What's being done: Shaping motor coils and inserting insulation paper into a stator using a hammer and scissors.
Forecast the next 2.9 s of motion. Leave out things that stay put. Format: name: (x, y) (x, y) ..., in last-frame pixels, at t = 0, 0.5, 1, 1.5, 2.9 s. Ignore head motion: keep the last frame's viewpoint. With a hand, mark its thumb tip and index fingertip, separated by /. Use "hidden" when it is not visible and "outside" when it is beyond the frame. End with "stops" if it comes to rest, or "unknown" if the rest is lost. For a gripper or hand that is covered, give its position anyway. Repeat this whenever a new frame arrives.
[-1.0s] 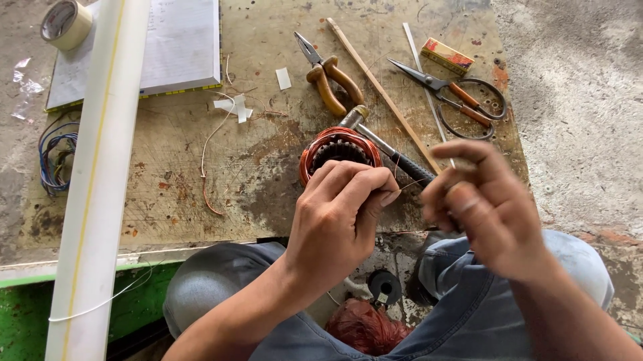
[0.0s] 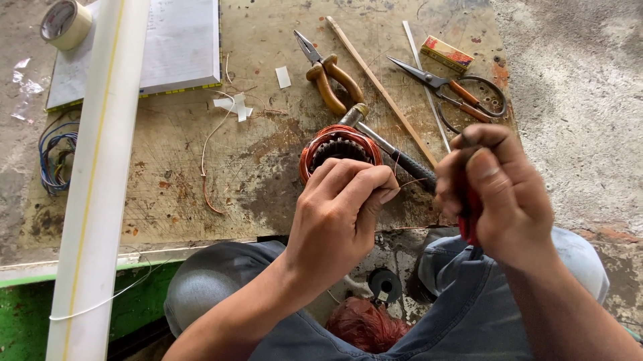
red utility knife: (469, 209) (468, 185) (420, 201) stops
right hand: (464, 165)/(451, 158) (417, 188)/(425, 197) (413, 205)/(405, 182) (415, 200)/(405, 180) (416, 198)/(407, 184)

